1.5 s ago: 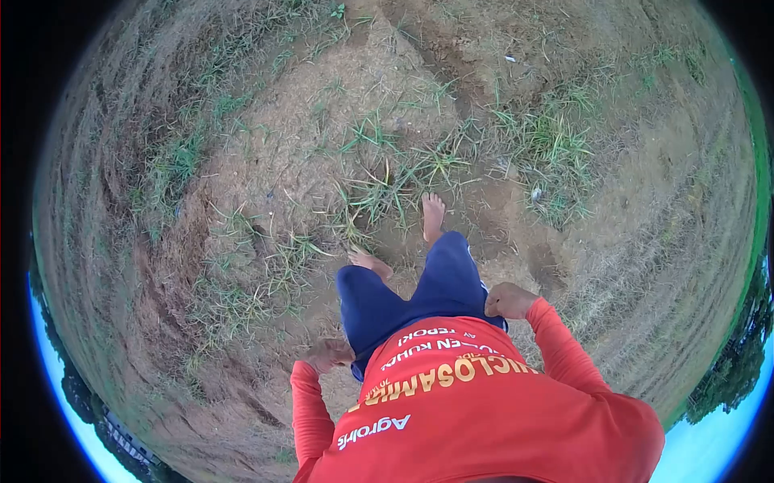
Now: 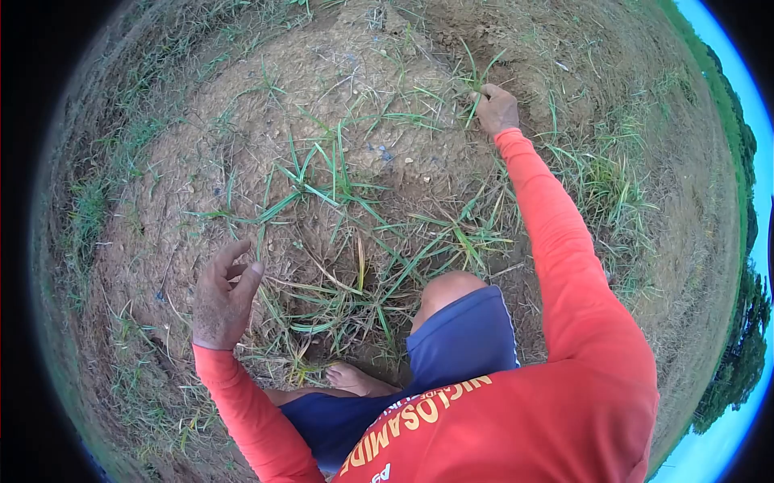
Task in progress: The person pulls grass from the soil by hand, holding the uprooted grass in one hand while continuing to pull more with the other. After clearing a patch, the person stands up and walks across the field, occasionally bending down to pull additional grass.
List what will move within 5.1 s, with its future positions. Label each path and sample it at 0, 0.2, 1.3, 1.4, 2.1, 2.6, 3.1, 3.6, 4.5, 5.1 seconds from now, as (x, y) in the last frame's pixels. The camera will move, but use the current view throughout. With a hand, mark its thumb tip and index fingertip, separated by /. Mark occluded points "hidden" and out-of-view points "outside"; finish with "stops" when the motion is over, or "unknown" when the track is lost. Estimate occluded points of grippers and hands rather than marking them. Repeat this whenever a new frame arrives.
long-bladed green grass tuft: (478, 80) (489, 77) (560, 139) (560, 139) (560, 139) (560, 139) (560, 139) (556, 143) (594, 138) (607, 171)
small green grass tuft: hidden hidden (510, 170) (510, 170) (511, 174) (510, 170) (546, 139) hidden hidden hidden
left hand: (258, 270)/(247, 246) (251, 275)/(240, 254) (241, 260)/(235, 243) (246, 260)/(239, 243) (240, 260)/(233, 244) (238, 263)/(232, 250) (233, 264)/(225, 256) (233, 270)/(225, 261) (235, 267)/(229, 257) (252, 263)/(243, 251)
right hand: (473, 95)/(476, 93) (483, 96)/(487, 94) (557, 177)/(560, 172) (523, 170)/(527, 165) (511, 182)/(515, 176) (511, 176)/(510, 183) (546, 148)/(547, 152) (545, 151)/(546, 156) (592, 151)/(592, 154) (615, 173)/(611, 176)

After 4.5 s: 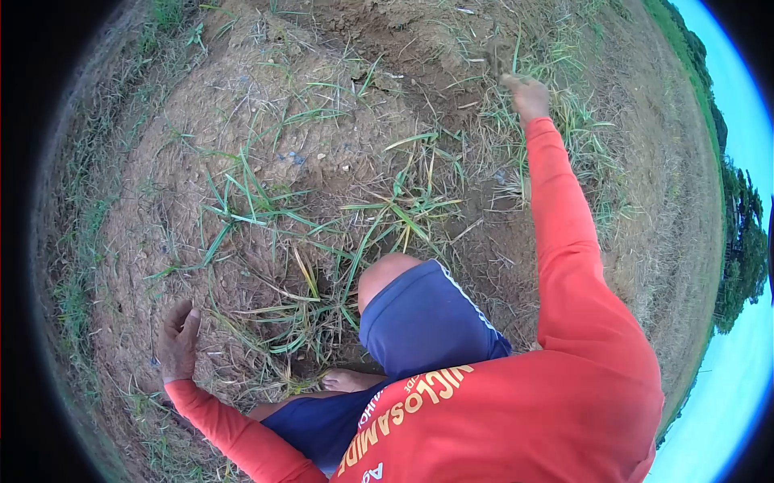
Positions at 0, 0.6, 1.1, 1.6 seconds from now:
long-bladed green grass tuft: (508, 68) (517, 94) (620, 166) hidden
left hand: (194, 314)/(189, 306) (203, 305)/(197, 296) (193, 310)/(188, 299) (167, 307)/(169, 303)
right hand: (513, 83)/(516, 86) (536, 96)/(534, 100) (621, 178)/(635, 179) (459, 206)/(459, 200)

